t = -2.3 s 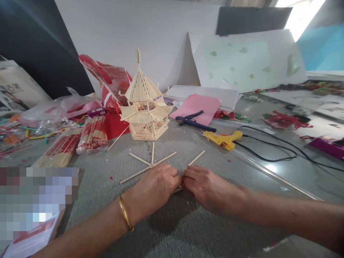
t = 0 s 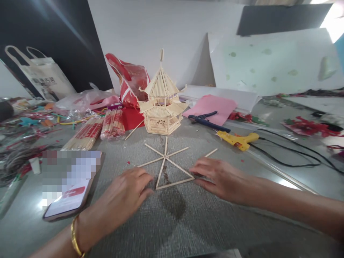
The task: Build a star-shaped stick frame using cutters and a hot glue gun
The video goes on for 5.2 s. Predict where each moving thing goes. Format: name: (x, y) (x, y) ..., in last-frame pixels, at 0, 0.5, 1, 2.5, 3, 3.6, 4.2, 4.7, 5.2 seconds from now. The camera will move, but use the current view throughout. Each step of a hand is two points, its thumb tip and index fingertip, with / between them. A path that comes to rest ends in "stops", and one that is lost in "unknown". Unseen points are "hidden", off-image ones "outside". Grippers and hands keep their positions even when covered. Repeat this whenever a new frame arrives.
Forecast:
left hand: (151, 189)/(152, 187) (155, 184)/(155, 190) (154, 186)/(157, 191) (147, 177)/(149, 178) (148, 163)/(146, 170) (147, 161)/(144, 168) (149, 160)/(147, 166) (152, 157)/(150, 161) (150, 157)/(149, 160)
right hand: (196, 179)/(191, 178) (191, 176)/(192, 179) (199, 174)/(196, 180) (188, 150)/(182, 151) (192, 155)/(190, 158) (195, 159)/(192, 164) (198, 164)/(195, 168) (200, 170)/(198, 174) (195, 173)/(195, 176)

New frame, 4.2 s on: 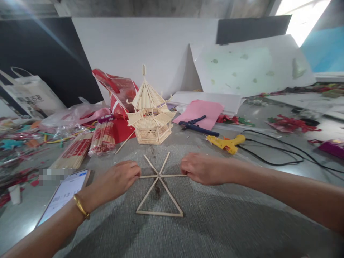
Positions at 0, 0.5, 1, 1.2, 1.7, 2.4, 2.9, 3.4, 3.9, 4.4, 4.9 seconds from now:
short wooden stick: (203, 161) (203, 161) (203, 161) (203, 161) (203, 161) (203, 161) (203, 161) (202, 163) (201, 172) (181, 212) (183, 208)
left hand: (139, 174)/(137, 181) (142, 171)/(140, 175) (139, 172)/(139, 174) (132, 189)/(134, 187) (132, 198)/(132, 200) (132, 202)/(136, 201) (132, 196)/(135, 207) (129, 196)/(134, 204) (121, 200)/(133, 201) (131, 218)/(143, 215) (133, 236)/(142, 228)
right hand: (188, 173)/(186, 178) (191, 180)/(189, 184) (184, 185)/(185, 188) (180, 206)/(183, 206) (172, 225)/(175, 220) (189, 186)/(188, 187) (189, 184)/(189, 188) (208, 157)/(202, 159) (208, 163)/(208, 168) (194, 202)/(197, 208) (201, 188)/(197, 193)

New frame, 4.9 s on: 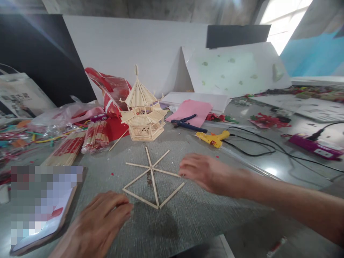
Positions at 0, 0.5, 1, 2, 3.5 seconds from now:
left hand: (126, 218)/(134, 212) (121, 210)/(127, 201) (125, 189)/(127, 186) (122, 187)/(124, 185) (117, 161)/(115, 162)
right hand: (187, 175)/(184, 180) (186, 181)/(184, 182) (181, 174)/(179, 179) (189, 177)/(185, 182) (184, 197)/(182, 202)

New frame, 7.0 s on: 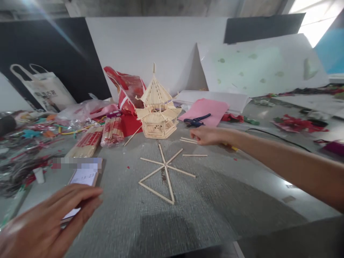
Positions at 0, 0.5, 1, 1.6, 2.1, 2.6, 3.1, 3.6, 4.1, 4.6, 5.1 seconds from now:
long wooden stick: (133, 135) (133, 135) (132, 143) (130, 159) (178, 164) (180, 177) (145, 153) (144, 156) (141, 163) (139, 162) (148, 160)

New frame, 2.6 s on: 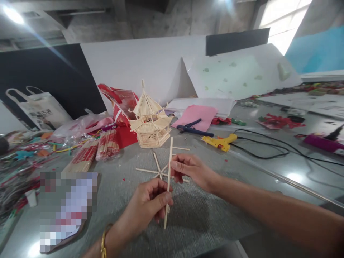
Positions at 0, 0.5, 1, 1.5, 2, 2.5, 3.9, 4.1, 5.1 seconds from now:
long wooden stick: (169, 183) (134, 162) (136, 166) (135, 173) (133, 173) (141, 170) (143, 163) (135, 159) (127, 160)
left hand: (173, 194)/(171, 195) (137, 170)/(139, 171) (139, 185)/(134, 190) (133, 194)/(133, 196) (133, 194)/(133, 196) (140, 188)/(138, 193) (143, 179)/(137, 183) (136, 175)/(132, 179) (125, 171)/(122, 172)
right hand: (170, 164)/(172, 172) (184, 146)/(184, 145) (181, 165)/(180, 170) (178, 175)/(178, 179) (176, 175)/(177, 180) (177, 179)/(181, 181) (178, 174)/(180, 177) (179, 165)/(178, 167) unknown

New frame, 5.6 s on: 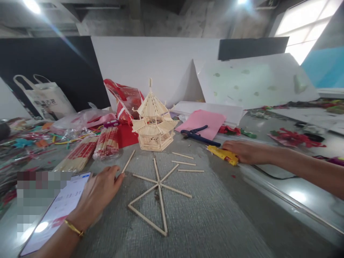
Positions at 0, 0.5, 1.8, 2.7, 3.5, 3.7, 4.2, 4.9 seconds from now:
yellow hot glue gun: (225, 154) hidden (196, 164) (192, 166) (192, 169) (192, 168) (193, 166) (198, 152)
left hand: (121, 173)/(120, 172) (124, 175)/(125, 173) (139, 188)/(142, 188) (129, 178)/(133, 177) (131, 181)/(135, 181) (136, 185)/(138, 186) (141, 194)/(144, 192) (142, 194)/(144, 194)

